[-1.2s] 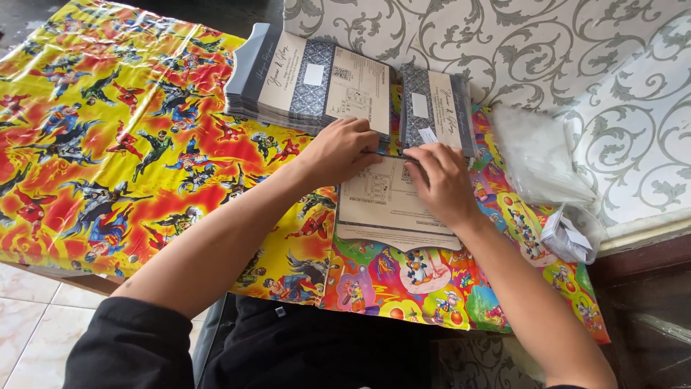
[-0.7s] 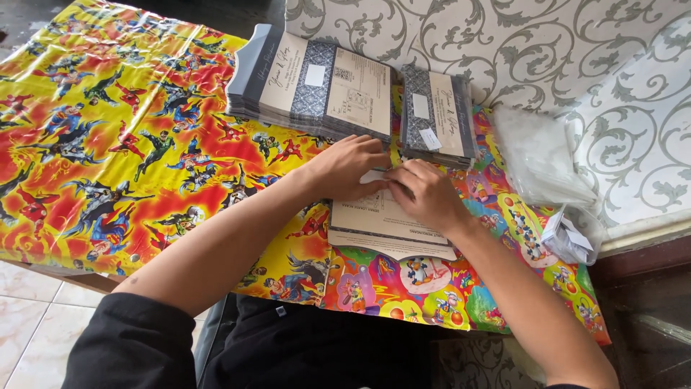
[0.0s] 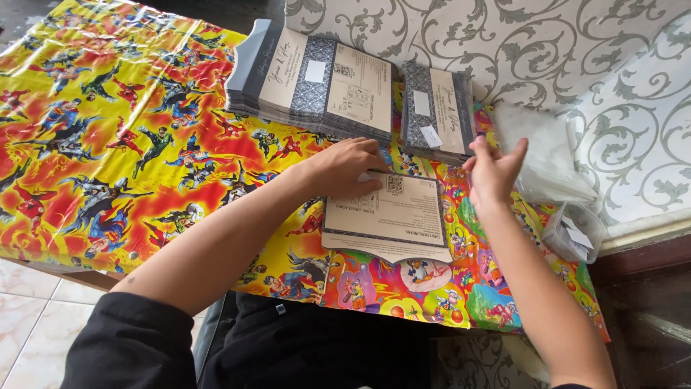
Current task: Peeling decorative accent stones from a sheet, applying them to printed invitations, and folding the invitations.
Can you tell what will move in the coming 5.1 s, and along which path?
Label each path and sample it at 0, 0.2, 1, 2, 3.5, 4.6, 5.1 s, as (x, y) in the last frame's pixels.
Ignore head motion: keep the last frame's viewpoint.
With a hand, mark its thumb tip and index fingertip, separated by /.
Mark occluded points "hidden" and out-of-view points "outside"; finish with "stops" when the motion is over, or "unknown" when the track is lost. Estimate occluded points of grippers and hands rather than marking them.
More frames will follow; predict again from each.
cream and navy invitation card: (385, 215) (385, 216) (390, 207) (395, 200) (402, 201) (398, 201) (396, 204)
clear plastic sleeve: hidden hidden hidden hidden hidden (537, 150) (527, 117)
left hand: (381, 185)/(383, 173) (380, 185)/(381, 172) (381, 179)/(379, 163) (384, 245)/(386, 189) (358, 254)/(387, 192) (373, 229)/(385, 191) (367, 231)/(388, 198)
right hand: (480, 138)/(525, 142) (489, 134)/(531, 134) (450, 157)/(457, 158) (389, 227)/(392, 219) (450, 202)/(467, 209) (531, 154)/(537, 162) (500, 122)/(504, 116)

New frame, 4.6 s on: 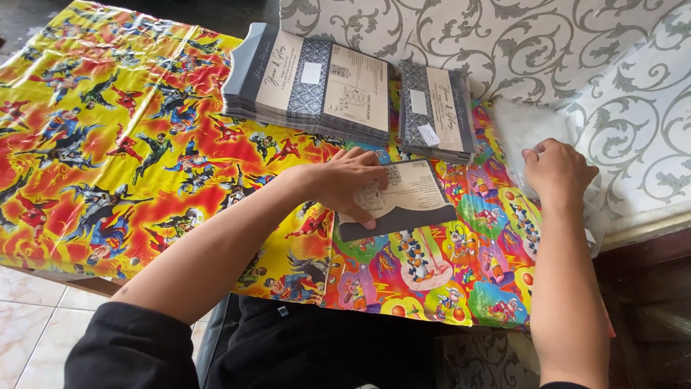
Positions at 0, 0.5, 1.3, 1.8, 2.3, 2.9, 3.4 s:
cream and navy invitation card: (396, 201) (394, 204) (391, 206) (391, 206) (389, 195) (390, 191) (427, 182)
clear plastic sleeve: (537, 146) (524, 113) (395, 167) (378, 126) (341, 91) (361, 155) hidden
left hand: (372, 229)/(384, 191) (366, 232)/(387, 198) (389, 181)/(398, 164) (372, 122)/(373, 121) (338, 109)/(348, 71) (369, 188)/(365, 169) (408, 165)/(418, 152)
right hand: (530, 150)/(537, 157) (497, 119)/(501, 113) (394, 197)/(393, 178) (421, 186)/(430, 137) (393, 214)/(392, 210) (385, 222)/(390, 213) (444, 159)/(440, 147)

